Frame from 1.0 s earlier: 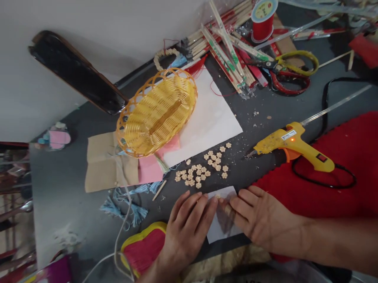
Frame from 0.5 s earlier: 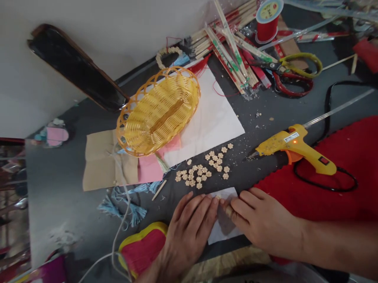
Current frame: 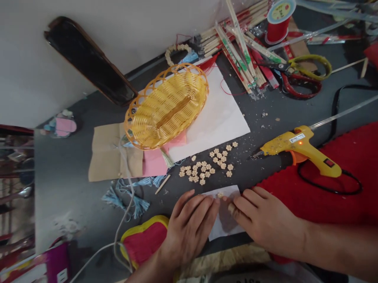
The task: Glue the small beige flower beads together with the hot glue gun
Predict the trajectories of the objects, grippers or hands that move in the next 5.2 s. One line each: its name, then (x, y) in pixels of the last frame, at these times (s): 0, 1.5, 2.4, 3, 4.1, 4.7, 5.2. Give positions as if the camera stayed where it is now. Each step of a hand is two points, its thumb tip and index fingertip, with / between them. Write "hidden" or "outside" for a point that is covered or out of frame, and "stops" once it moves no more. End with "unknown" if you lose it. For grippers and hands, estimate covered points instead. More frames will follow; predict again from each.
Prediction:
small beige flower bead: (230, 167) (230, 167) (230, 167) (230, 167) (230, 167) (230, 169) (228, 191)
right hand: (236, 214)/(227, 204) (235, 212)/(227, 202) (235, 212)/(228, 202) (238, 207)/(229, 200) (239, 200)/(230, 195) (232, 179)/(229, 175) (228, 197)/(232, 195)

